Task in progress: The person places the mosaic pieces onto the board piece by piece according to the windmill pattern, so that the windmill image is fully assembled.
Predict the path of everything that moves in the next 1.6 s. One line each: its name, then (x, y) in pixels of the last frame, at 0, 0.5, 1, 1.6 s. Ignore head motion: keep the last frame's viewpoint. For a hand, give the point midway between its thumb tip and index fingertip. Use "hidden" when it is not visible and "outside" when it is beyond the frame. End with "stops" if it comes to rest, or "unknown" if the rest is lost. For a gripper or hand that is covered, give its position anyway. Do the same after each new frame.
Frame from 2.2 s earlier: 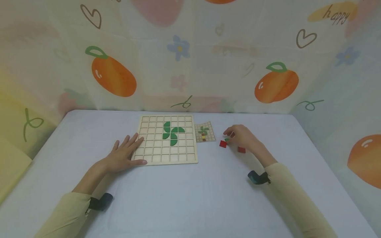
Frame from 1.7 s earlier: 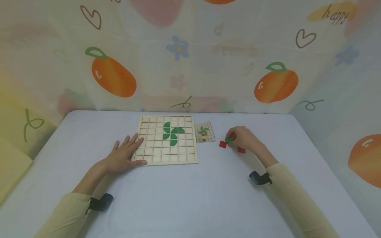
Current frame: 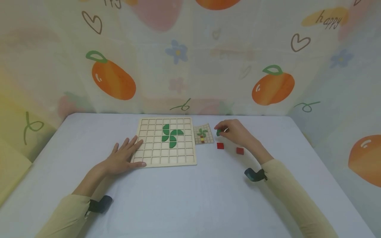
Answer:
green quarter-circle mosaic piece: (218, 133) (212, 130) (201, 130) hidden
right hand: (213, 132) (207, 129) (196, 128) unknown

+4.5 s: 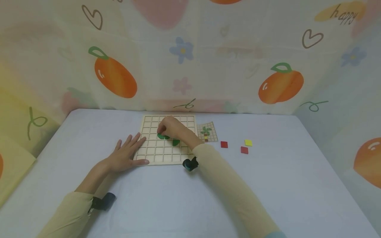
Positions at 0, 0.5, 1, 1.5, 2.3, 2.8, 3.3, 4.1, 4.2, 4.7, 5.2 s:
red square mosaic piece: (224, 144) (224, 144) (224, 144) (224, 144) (224, 144) (224, 144) (224, 143) (225, 148) (225, 148) (219, 151) (205, 145)
right hand: (156, 134) (153, 135) (156, 133) (167, 131) (194, 136) (208, 136) (215, 144) (218, 148) (218, 149) (213, 149) (200, 143)

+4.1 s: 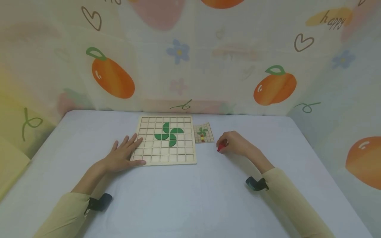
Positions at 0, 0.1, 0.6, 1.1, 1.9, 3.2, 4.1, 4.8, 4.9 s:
red square mosaic piece: (221, 148) (221, 148) (215, 151) (201, 145) (181, 141) (164, 143) stops
right hand: (214, 149) (215, 150) (209, 149) (196, 144) (177, 141) (160, 141) (161, 143) (175, 138) (178, 138)

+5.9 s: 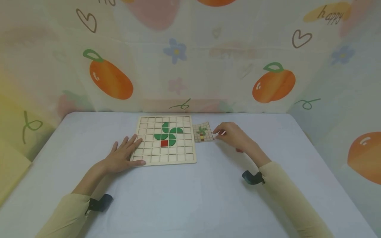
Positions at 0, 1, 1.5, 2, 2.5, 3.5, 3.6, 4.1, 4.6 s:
yellow square mosaic piece: (244, 141) (244, 141) (243, 141) (239, 140) (231, 138) (202, 139) (200, 140) (187, 142) (173, 144)
right hand: (211, 136) (239, 140) (240, 141) (237, 139) (228, 137) (200, 139) (198, 139) (184, 141) (170, 143)

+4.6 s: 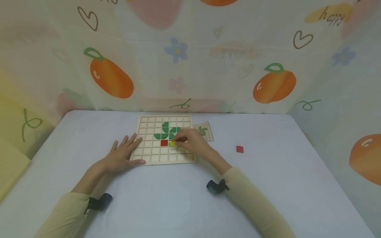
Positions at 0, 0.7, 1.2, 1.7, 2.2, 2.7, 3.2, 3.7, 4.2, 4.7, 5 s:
yellow square mosaic piece: (173, 143) (164, 149) stops
right hand: (170, 143) (162, 149) (161, 148) (161, 149) (168, 146) (188, 141) (212, 140) (226, 143) (235, 147) stops

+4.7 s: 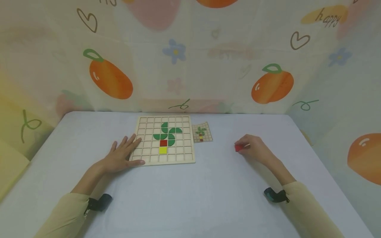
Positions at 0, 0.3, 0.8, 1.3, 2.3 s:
red square mosaic piece: (239, 147) (236, 147) (229, 145) (218, 143) (186, 148)
right hand: (233, 148) (232, 147) (225, 144) (214, 142) (185, 146)

